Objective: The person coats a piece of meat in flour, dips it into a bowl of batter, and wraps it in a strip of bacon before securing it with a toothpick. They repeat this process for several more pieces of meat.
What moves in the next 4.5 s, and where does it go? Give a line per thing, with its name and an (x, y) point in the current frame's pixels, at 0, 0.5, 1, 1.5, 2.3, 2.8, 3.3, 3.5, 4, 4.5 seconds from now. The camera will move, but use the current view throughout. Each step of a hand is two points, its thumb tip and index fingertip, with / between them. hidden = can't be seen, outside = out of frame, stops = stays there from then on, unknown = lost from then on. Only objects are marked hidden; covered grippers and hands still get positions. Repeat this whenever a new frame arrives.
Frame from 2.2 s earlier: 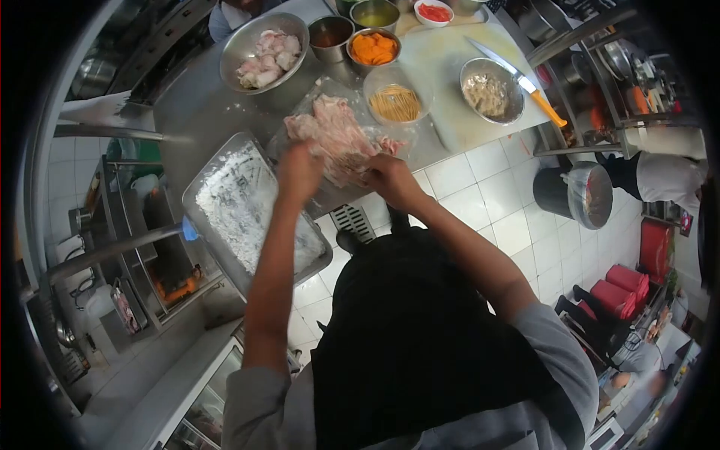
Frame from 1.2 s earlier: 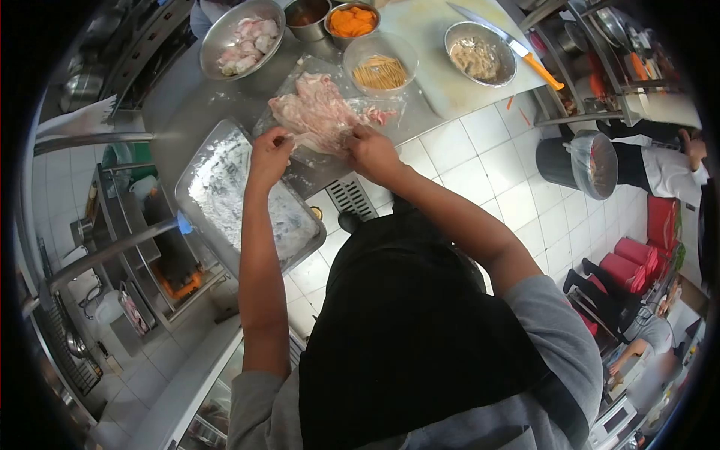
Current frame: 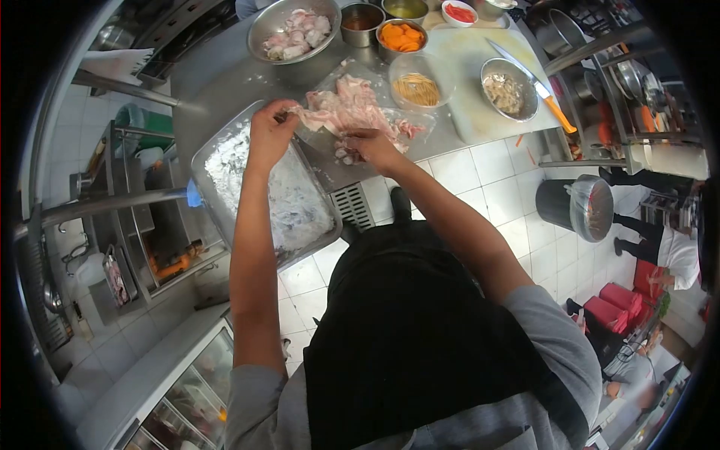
bacon strip: (321, 121) (284, 94) (258, 185) (261, 180) (267, 185) stops
small battered piece of meat: hidden hidden hidden hidden hidden (502, 92) (501, 75) (371, 132) (280, 174) (288, 195)
left hand: (294, 112)/(296, 104) (255, 88)/(261, 80) (274, 239)/(271, 232) (286, 226)/(288, 220) (407, 154)/(410, 135) (497, 112)/(492, 101) (476, 122)/(473, 111) (317, 171)/(314, 165) (287, 221)/(277, 212) (276, 223)/(273, 216)
right hand: (341, 138)/(338, 136) (306, 76)/(302, 92) (252, 150)/(249, 145) (244, 142)/(241, 136) (487, 87)/(488, 78) (507, 83)/(510, 83) (497, 72)/(501, 62) (373, 138)/(371, 119) (286, 176)/(282, 171) (295, 194)/(292, 190)

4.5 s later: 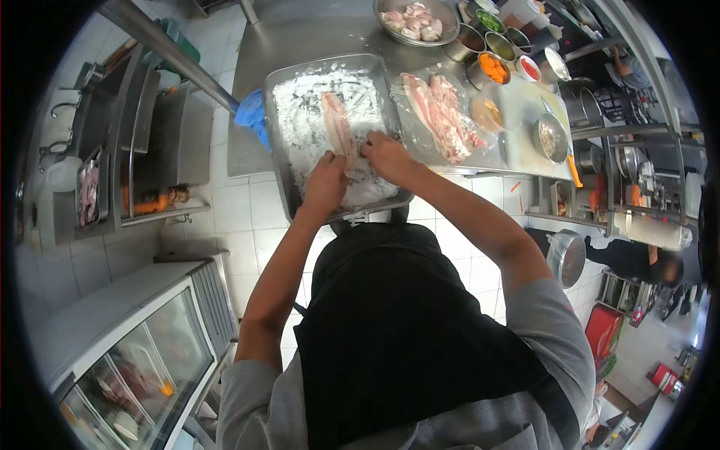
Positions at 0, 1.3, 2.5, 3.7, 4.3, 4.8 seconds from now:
bacon strip: (339, 133) (338, 128) (337, 127) (339, 122) (338, 121) (337, 116)
small battered piece of meat: (360, 152) (344, 152) (342, 150) (342, 133) hidden hidden
left hand: (341, 173)/(342, 165) (338, 160)/(340, 146) (338, 160)/(339, 142) (336, 138)/(336, 128) (335, 136)/(340, 120) (336, 124)/(341, 105)
right hand: (370, 153)/(366, 148) (354, 158)/(349, 146) (347, 157)/(347, 143) (351, 135)/(354, 125) (349, 130)/(346, 119) (347, 121)/(345, 108)

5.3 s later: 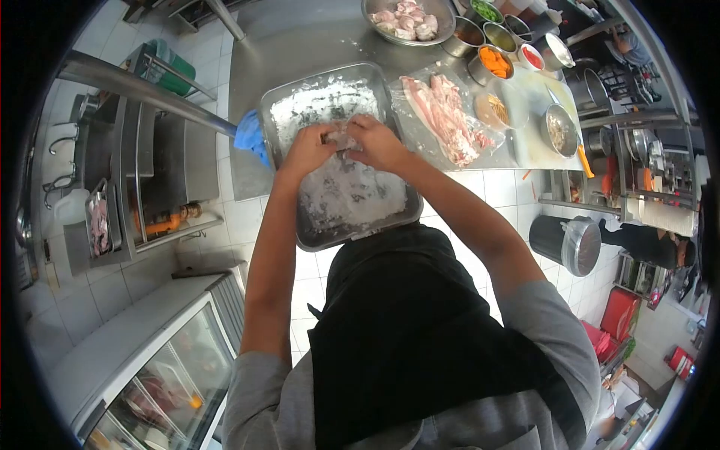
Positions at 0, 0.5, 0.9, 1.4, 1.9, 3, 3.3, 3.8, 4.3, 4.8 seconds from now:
bacon strip: (342, 136) (335, 127) (348, 141) (329, 148) (345, 148) (344, 144) (336, 149) (338, 145) (351, 143) (374, 136)
wooden toothpick: hidden hidden hidden hidden (485, 102) (377, 146) (353, 157) (356, 154) (374, 148) (403, 136)
left hand: (333, 144)/(336, 130) (332, 129)/(327, 114) (342, 150)/(341, 130) (343, 147)/(337, 134) (358, 141)/(355, 129) (341, 147)/(341, 133) (338, 156)/(334, 138) (342, 154)/(332, 134) (356, 150)/(346, 133) (386, 144)/(378, 126)
right hand: (350, 150)/(346, 129) (341, 138)/(342, 118) (360, 124)/(343, 135) (426, 132)/(421, 129) (484, 104)/(490, 104) (382, 148)/(379, 140) (362, 160)/(359, 153) (366, 159)/(366, 153) (381, 155)/(384, 147) (409, 143)/(415, 138)

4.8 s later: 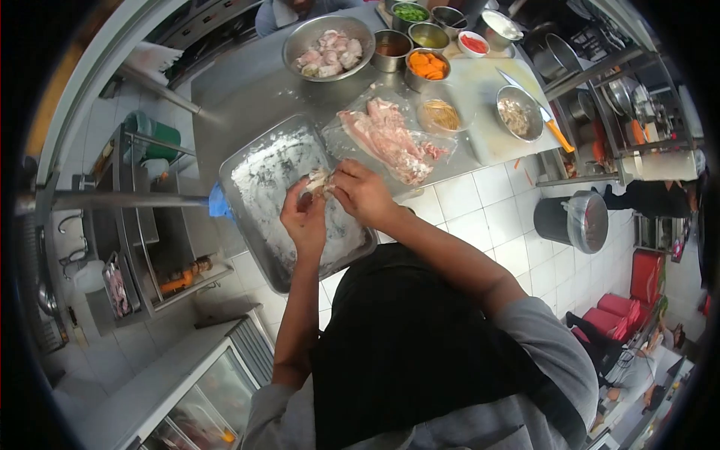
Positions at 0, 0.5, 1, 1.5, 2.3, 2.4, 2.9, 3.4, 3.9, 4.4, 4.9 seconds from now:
bacon strip: (317, 182) (291, 58) (318, 67) stops
bacon strip: hidden hidden hidden hidden (377, 142) (380, 143) (368, 134) (379, 138) (375, 142) (363, 133) (288, 186)
left hand: (320, 191)/(309, 177) (303, 54)/(296, 43) (407, 123)/(408, 111) (359, 142)/(356, 140) (355, 114)/(347, 111) (360, 114)/(353, 108) (351, 107)/(348, 103) (371, 129)/(363, 122) (355, 123)/(356, 118) (345, 116)/(347, 113) (256, 154)/(256, 147)
right hand: (335, 188)/(338, 182) (455, 149)/(454, 139) (509, 131)/(506, 126) (409, 165)/(407, 151) (406, 162)/(407, 146) (402, 155)/(404, 136) (372, 121)/(376, 112) (386, 115)/(381, 115) (384, 115)/(376, 107) (386, 157)/(383, 155) (327, 215)/(325, 217)

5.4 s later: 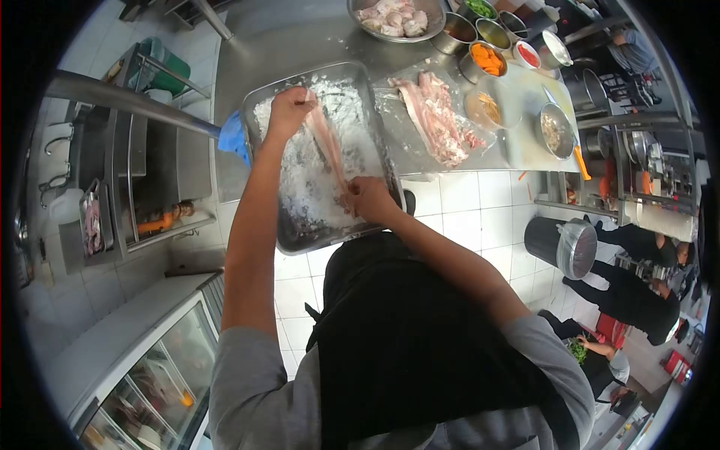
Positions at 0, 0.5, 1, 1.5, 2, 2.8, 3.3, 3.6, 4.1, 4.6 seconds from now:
bacon strip: hidden hidden (419, 110) (416, 115) (419, 114) (427, 113) (433, 118) (450, 114) (440, 92) (328, 146)
left hand: (315, 101)/(313, 95) (326, 125)/(326, 118) (411, 87)/(406, 81) (408, 88)/(405, 86) (418, 85)/(400, 80) (420, 89)/(423, 78) (433, 98)/(443, 81) (440, 105)/(447, 84) (441, 110)/(439, 106) (340, 177)/(338, 176)
right hand: (343, 193)/(348, 192) (365, 210)/(367, 202) (433, 118)/(435, 110) (444, 103)/(442, 100) (431, 80)/(436, 76) (439, 88)/(431, 82) (446, 94)/(442, 86) (470, 92)/(469, 82) (464, 52)/(460, 46) (314, 112)/(317, 110)

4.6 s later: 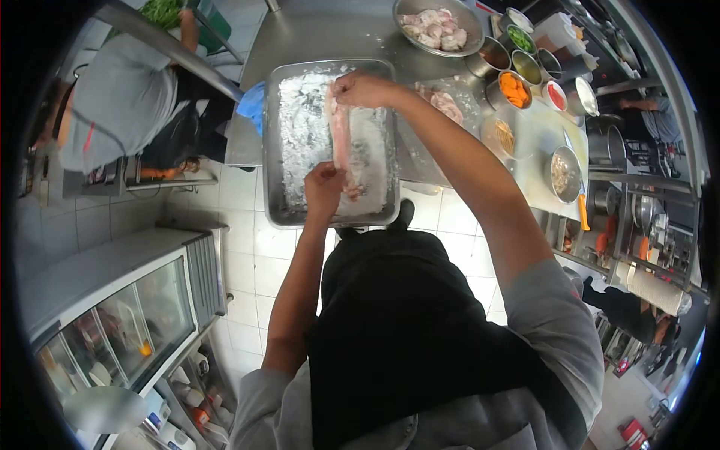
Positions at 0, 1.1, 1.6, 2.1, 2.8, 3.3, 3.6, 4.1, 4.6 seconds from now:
small battered piece of meat: hidden hidden hidden hidden hidden (559, 170) (580, 170) (328, 187) (320, 185)
left hand: (344, 167)/(342, 165) (351, 171)/(342, 174) (353, 154)/(347, 128) (370, 156)/(372, 134) (554, 190)/(553, 180) (553, 193)/(549, 184) (552, 194)/(552, 181) (264, 172)/(250, 161) (273, 165)/(267, 157)
right hand: (335, 98)/(338, 98) (344, 112)/(337, 111) (343, 110)/(335, 104) (461, 115)/(458, 100) (557, 167)/(559, 164) (561, 168)/(565, 166) (582, 172)/(583, 163) (330, 192)/(333, 183) (331, 190)/(320, 183)

